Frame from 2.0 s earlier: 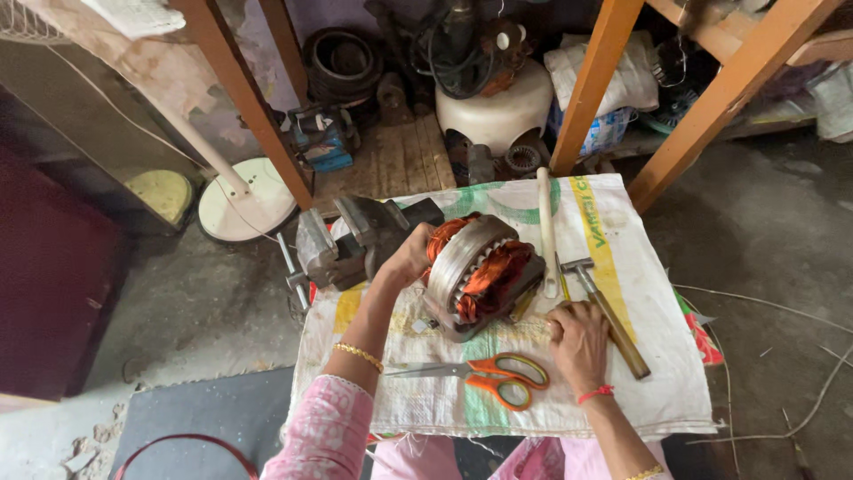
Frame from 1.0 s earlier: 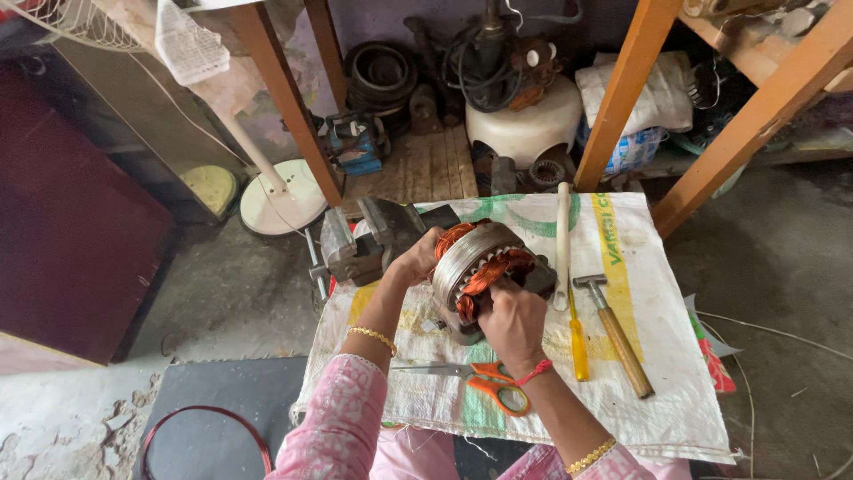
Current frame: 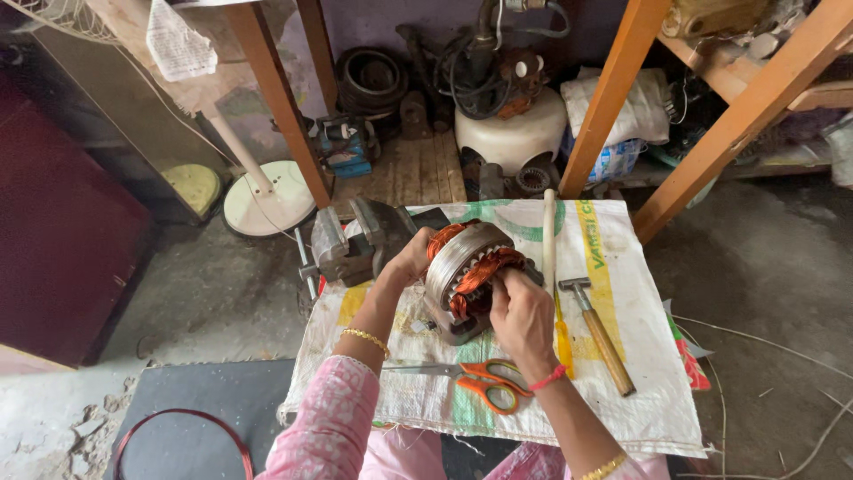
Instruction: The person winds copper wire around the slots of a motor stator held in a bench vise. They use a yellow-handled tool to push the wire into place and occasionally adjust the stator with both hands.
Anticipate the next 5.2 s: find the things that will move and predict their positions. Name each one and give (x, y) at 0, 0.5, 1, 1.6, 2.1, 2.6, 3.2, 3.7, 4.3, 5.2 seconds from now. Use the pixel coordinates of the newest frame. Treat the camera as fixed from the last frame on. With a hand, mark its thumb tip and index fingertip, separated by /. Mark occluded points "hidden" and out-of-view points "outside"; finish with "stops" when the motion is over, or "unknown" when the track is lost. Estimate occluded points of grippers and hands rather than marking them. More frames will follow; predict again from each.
thin yellowish stick tool: hidden hidden hidden hidden (499, 288) (508, 290) (518, 291) (555, 327) stops
left hand: (459, 251)/(457, 249) (456, 244)/(443, 235) (458, 246)/(449, 241) (454, 246)/(440, 238) (450, 250)/(438, 243) (457, 247)/(445, 251) (446, 261)/(436, 241) (442, 257)/(443, 258) (447, 239)/(461, 239) (452, 245)/(452, 247)
right hand: (496, 284)/(499, 285) (490, 293)/(494, 290) (488, 299)/(490, 299) (503, 305)/(501, 303) (507, 292)/(505, 290) (502, 301)/(496, 287) (523, 302)/(517, 299) (490, 316)/(486, 299) (486, 322)/(484, 298) (500, 318)/(491, 292)

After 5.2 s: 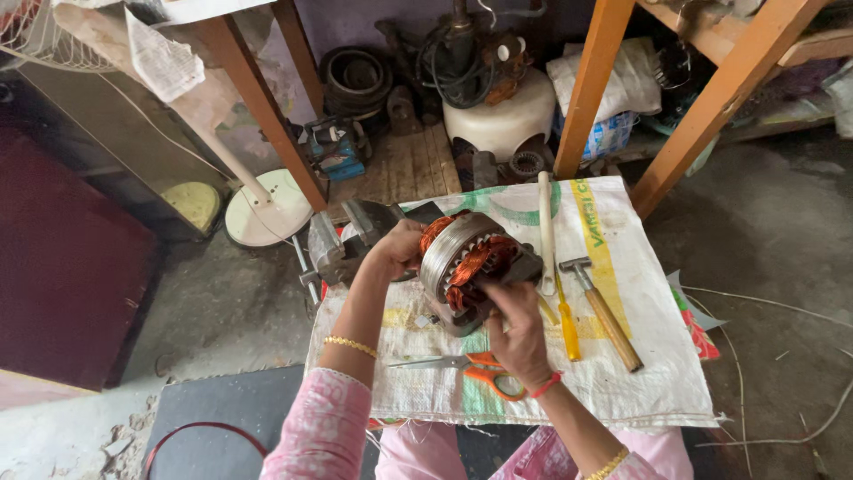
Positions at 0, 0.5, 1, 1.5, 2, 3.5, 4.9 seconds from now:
left hand: (441, 239)/(442, 242) (446, 243)/(451, 240) (437, 250)/(440, 244) (432, 266)/(443, 251) (436, 244)/(445, 223) (442, 255)/(437, 251) (397, 252)/(432, 241)
right hand: (493, 308)/(481, 283) (482, 279)/(487, 263) (490, 283)/(493, 274) (493, 289)/(488, 279) (495, 300)/(507, 267) (494, 299)/(497, 275) (483, 302)/(497, 277)

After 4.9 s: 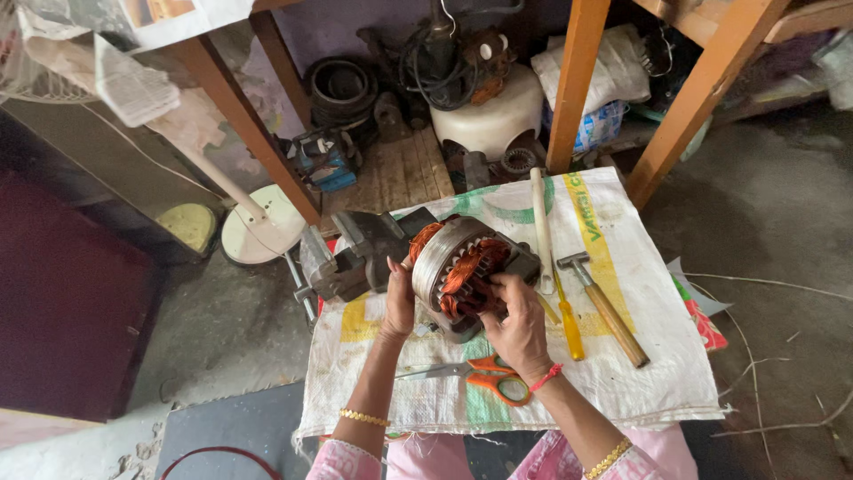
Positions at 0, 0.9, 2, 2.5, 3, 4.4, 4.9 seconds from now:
dark red copper wire coil: hidden hidden hidden hidden hidden (505, 306) (510, 337)
left hand: (391, 261)/(427, 247) (405, 274)/(417, 252) (411, 277)/(413, 253) (411, 274)/(418, 255) (407, 270)/(413, 251) (416, 274)/(417, 255) (406, 273)/(423, 256)
right hand: (480, 307)/(493, 281) (475, 306)/(484, 281) (474, 301)/(489, 277) (470, 303)/(486, 282) (468, 308)/(486, 274) (526, 320)/(524, 332) (554, 338)/(554, 361)

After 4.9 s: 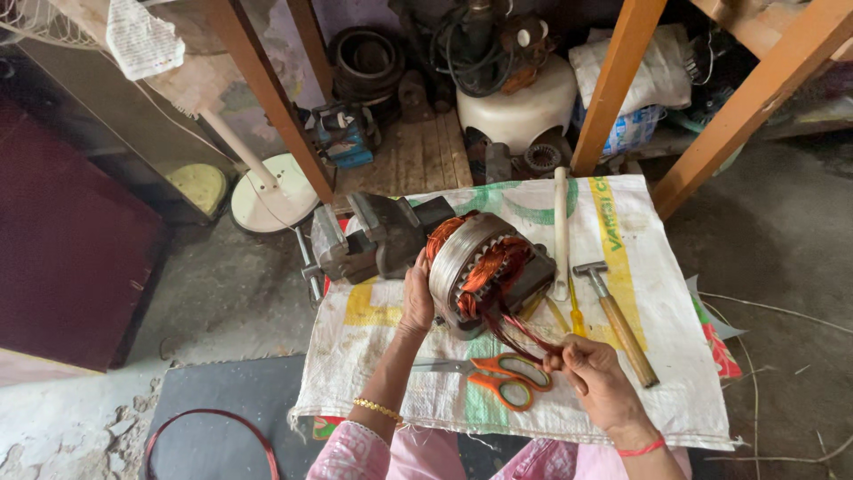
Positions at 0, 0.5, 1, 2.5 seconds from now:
dark red copper wire coil: (522, 339) (519, 337) (507, 299) (568, 336)
left hand: (419, 262)/(437, 245) (416, 261)/(436, 241) (444, 259)/(449, 250) (451, 256)/(450, 261)
right hand: (569, 345)/(566, 368) (565, 346)/(554, 358) (498, 311)/(522, 292) (516, 307)/(514, 294)

